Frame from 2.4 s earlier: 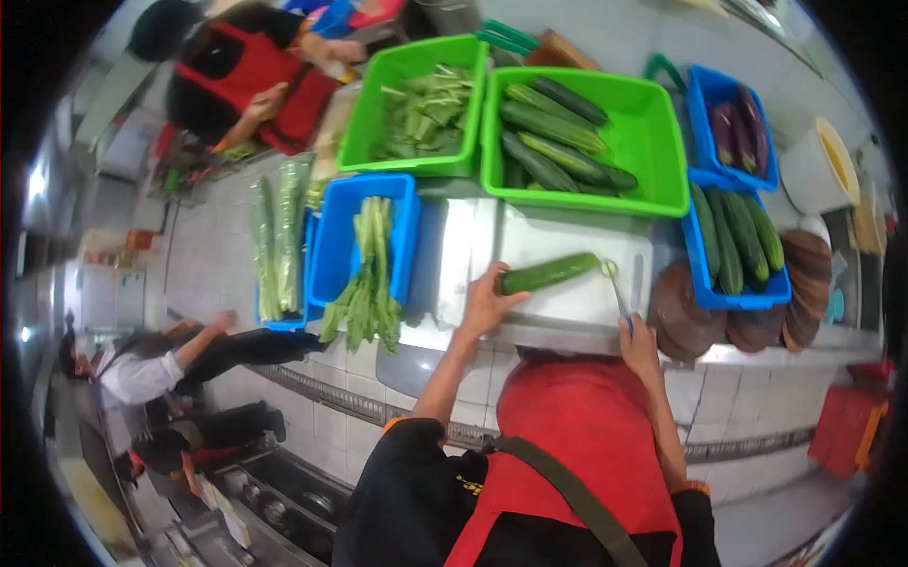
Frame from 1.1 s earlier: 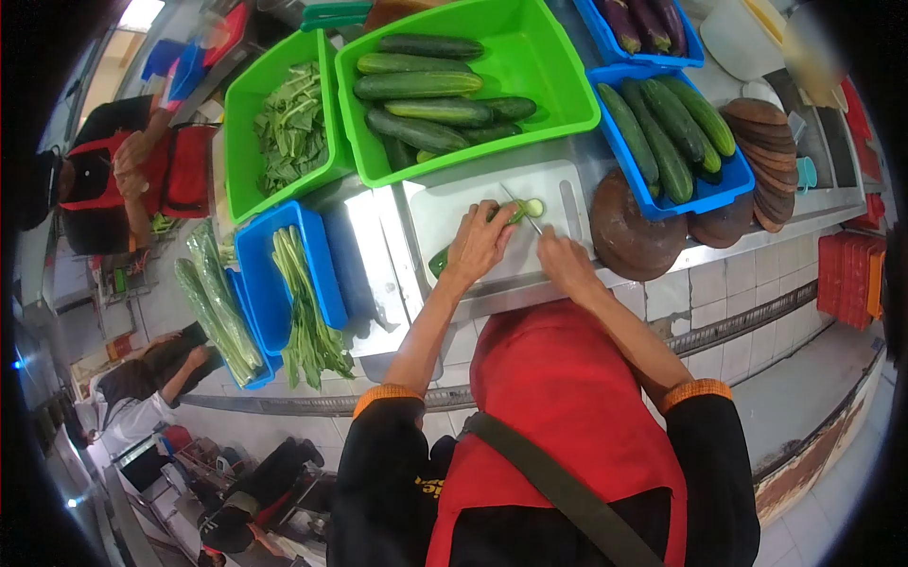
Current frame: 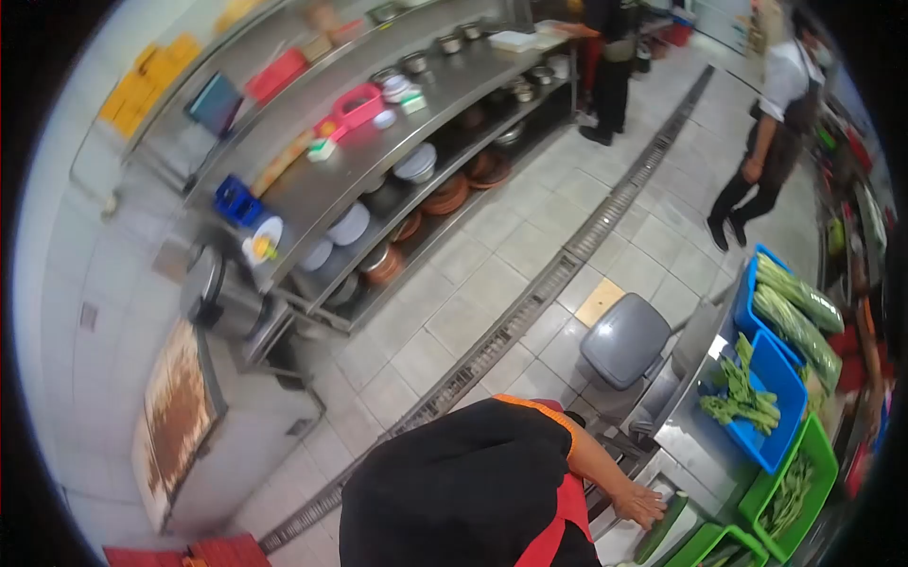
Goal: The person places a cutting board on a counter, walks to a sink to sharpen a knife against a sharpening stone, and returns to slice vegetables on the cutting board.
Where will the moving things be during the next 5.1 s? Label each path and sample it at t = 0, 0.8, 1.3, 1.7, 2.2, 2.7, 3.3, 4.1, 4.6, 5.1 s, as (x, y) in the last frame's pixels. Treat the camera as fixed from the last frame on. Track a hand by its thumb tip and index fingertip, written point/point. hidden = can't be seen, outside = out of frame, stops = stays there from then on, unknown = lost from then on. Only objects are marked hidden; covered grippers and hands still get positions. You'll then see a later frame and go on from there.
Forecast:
blue-handled knife: hidden hidden hidden (663, 562) (654, 520) (657, 530) (634, 542) (621, 520) outside (608, 555)
long green cucumber: (660, 529) (648, 521) (645, 530) (662, 532) (661, 522) (687, 523) hidden hidden (686, 537) (686, 537)
dark green cucumber: hidden hidden outside (644, 509) (580, 426) (483, 438) (415, 422) (484, 431) (623, 516) (635, 520)
left hand: (635, 522)/(646, 525) (623, 510)/(637, 505) (642, 526)/(650, 516) (676, 515)/(662, 519) (614, 424)/(610, 436) (501, 412)/(508, 431) (421, 395)/(434, 413) (508, 421)/(508, 433) (618, 546)/(632, 536) (636, 541)/(648, 539)
right hand: (706, 562)/outside (712, 549)/(721, 546) outside (647, 539)/(641, 559) (642, 524)/(645, 532) (646, 524)/(644, 536) (635, 530)/(632, 546) (619, 521)/(623, 529) outside (596, 552)/(587, 553)

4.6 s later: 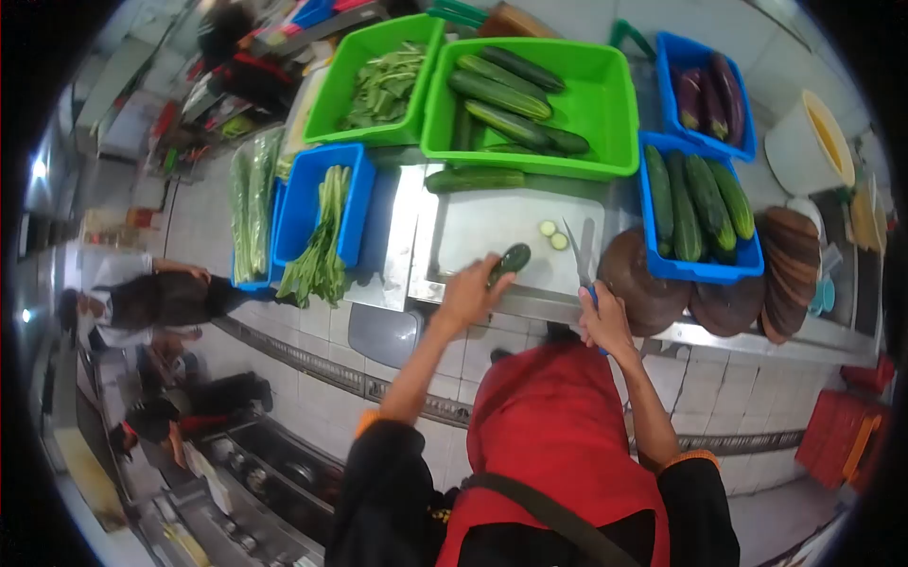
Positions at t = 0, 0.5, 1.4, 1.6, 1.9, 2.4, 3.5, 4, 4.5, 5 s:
blue-handled knife: (582, 266) (540, 260) (544, 272) (554, 273) (541, 263) (542, 258) (550, 278) (553, 271) (560, 272) (551, 270)
long green cucumber: (475, 180) (475, 180) (475, 180) (475, 180) (475, 180) (475, 180) (475, 180) (475, 180) (485, 194) (575, 92)
dark green cucumber: (499, 269) (501, 238) (503, 235) (494, 220) (481, 248) (503, 240) (493, 202) (500, 219) (501, 218) (592, 110)
left hand: (511, 277)/(497, 265) (506, 246)/(501, 227) (505, 242)/(501, 224) (493, 224)/(488, 200) (458, 256)/(463, 228) (496, 260)/(528, 228) (475, 219)/(502, 194) (481, 236)/(500, 196) (475, 239)/(484, 180) (584, 117)/(568, 74)
right hand: (579, 291)/(584, 302) (541, 283)/(550, 288) (547, 300)/(555, 303) (553, 300)/(561, 303) (540, 293)/(550, 297) (543, 286)/(553, 292) (551, 300)/(559, 302) (550, 288)/(559, 292) stops

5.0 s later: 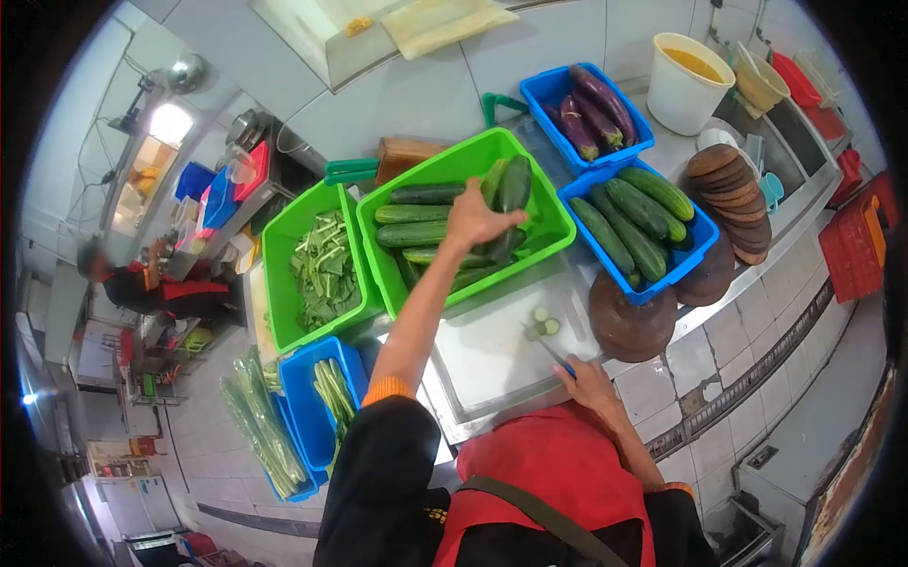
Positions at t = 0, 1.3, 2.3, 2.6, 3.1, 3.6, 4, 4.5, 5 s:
blue-handled knife: (555, 356) (541, 342) (533, 355) (532, 361) (523, 354) (539, 368) (545, 358) (527, 356) (503, 329)
dark green cucumber: (511, 203) (530, 213) stops
long cucumber with a pale end: (418, 234) (407, 212) (470, 378) (469, 378) (471, 377) (472, 378) (464, 363) stops
left hand: (511, 217)/(476, 185) (408, 193)/(408, 191) (505, 360)/(490, 350) (505, 360)/(490, 352) (507, 361)/(491, 349) (506, 357)/(490, 348) (456, 346)/(455, 340) (453, 373)/(448, 370) (454, 372)/(448, 370)
right hand: (558, 369)/(571, 367) (542, 366)/(562, 360) (549, 376)/(559, 375) (545, 378)/(555, 377) (539, 376)/(549, 377) (555, 388)/(563, 388) (555, 375)/(564, 375) (539, 378)/(550, 377) (517, 351)/(526, 353)

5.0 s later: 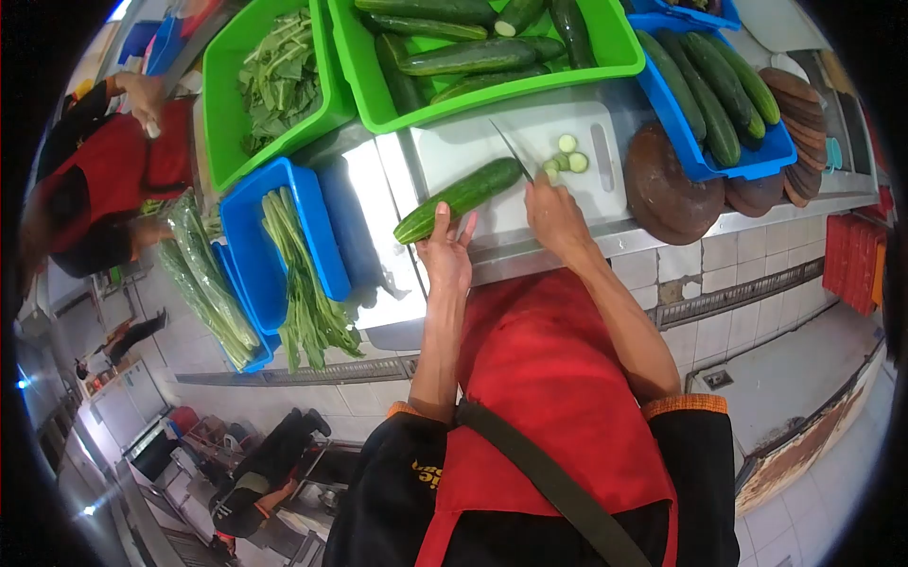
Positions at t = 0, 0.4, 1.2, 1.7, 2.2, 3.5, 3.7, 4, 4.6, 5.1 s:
blue-handled knife: (516, 156) (526, 171) (551, 216) (568, 216) (568, 200) (562, 224) (543, 206) (520, 208) (535, 227) (563, 225)
long cucumber with a pale end: (458, 200) (461, 199) (473, 96) (550, 8) stops
dark cucumber with a yellow stripe: (468, 57) (468, 57) (468, 57) (487, 52) (487, 179) (443, 195) (444, 211) (444, 214) (441, 204) (527, 0)
left hand: (444, 205)/(434, 201) (445, 209)/(437, 203) (470, 79)/(439, 68) (476, 70)/(471, 32) (495, 197)/(477, 154) (455, 199)/(428, 175) (442, 216)/(422, 197) (441, 222)/(424, 204) (428, 204)/(422, 190) outside
right hand: (531, 189)/(540, 193) (542, 205)/(547, 206) (563, 243)/(570, 240) (572, 238)/(578, 234) (577, 224)/(585, 224) (574, 254)/(584, 251) (554, 242)/(565, 240) (534, 238)/(545, 238) (553, 256)/(560, 254) (560, 244)/(569, 240)

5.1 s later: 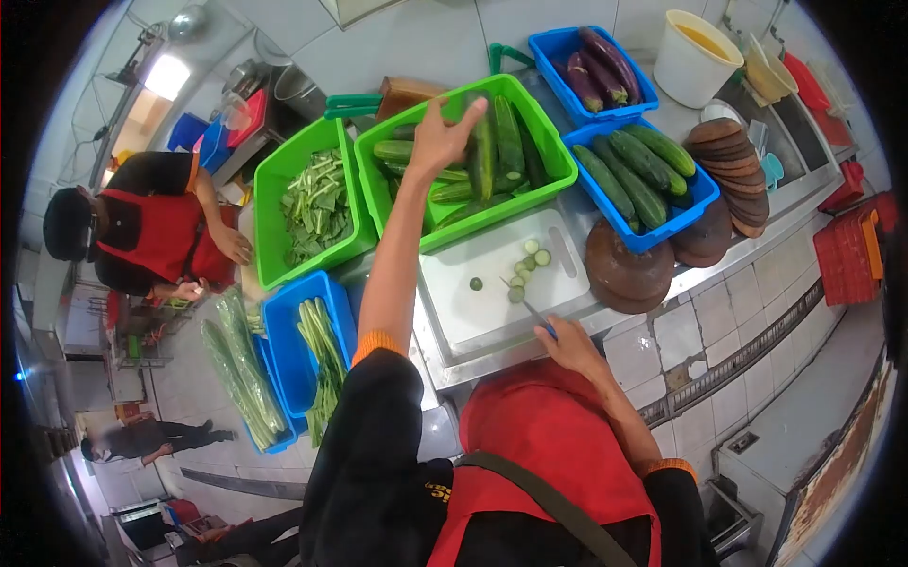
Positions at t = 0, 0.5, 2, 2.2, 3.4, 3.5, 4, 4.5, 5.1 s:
blue-handled knife: (539, 318) (516, 322) (476, 279) (499, 303) (475, 284) (472, 283) (509, 331) (536, 319) (526, 310)
long green cucumber: (461, 191) (476, 187) (459, 316) (458, 314) (444, 326) (443, 325) (434, 308) (468, 183) (508, 170)
left hand: (473, 107)/(457, 112) (472, 200)/(461, 181) (480, 311)/(456, 310) (479, 311)/(455, 309) (441, 325)/(432, 321) (441, 324)/(431, 320) (417, 299)/(418, 297) (455, 145)/(444, 156) (437, 249)/(430, 254)
right hand: (538, 332)/(548, 329) (527, 331)/(539, 331) (494, 299)/(505, 301) (514, 321)/(523, 321) (492, 308)/(503, 310) (488, 305)/(498, 306) (521, 348)/(530, 347) (534, 330)/(547, 333) (528, 320)/(538, 322)

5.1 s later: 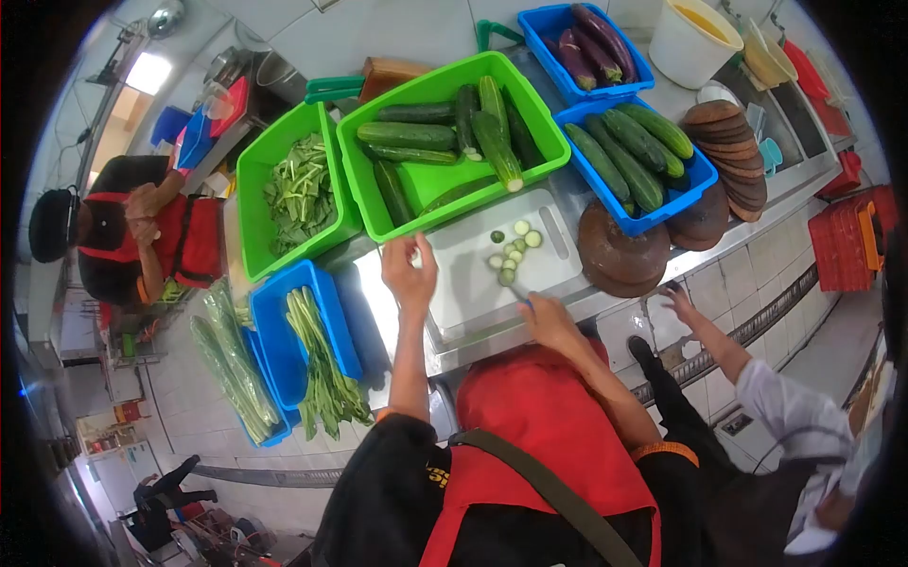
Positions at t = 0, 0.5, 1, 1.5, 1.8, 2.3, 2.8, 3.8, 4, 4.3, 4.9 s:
blue-handled knife: (518, 293) (550, 281) (528, 280) (542, 289) (505, 278) (496, 286) (504, 298) (514, 291) (513, 291) (512, 291) (480, 278)
slightly curved green cucumber: (458, 194) (458, 194) (459, 187) (410, 231) (455, 301) (453, 300) (455, 299) (442, 305) stops
left hand: (424, 234)/(417, 239) (461, 247)/(464, 230) (466, 194)/(459, 182) (416, 231)/(403, 220) (473, 298)/(454, 289) (473, 301)/(455, 288) (474, 299)/(455, 288) (434, 305)/(433, 301) (436, 308)/(430, 304) stops
right hand: (520, 305)/(530, 305) (544, 297)/(551, 302) (532, 297)/(542, 293) (545, 297)/(554, 298) (521, 299)/(533, 302) (513, 309)/(526, 310) (520, 317)/(530, 318) (521, 308)/(526, 306) (528, 304)/(535, 303) (523, 311)/(534, 311) (503, 304)/(510, 302)

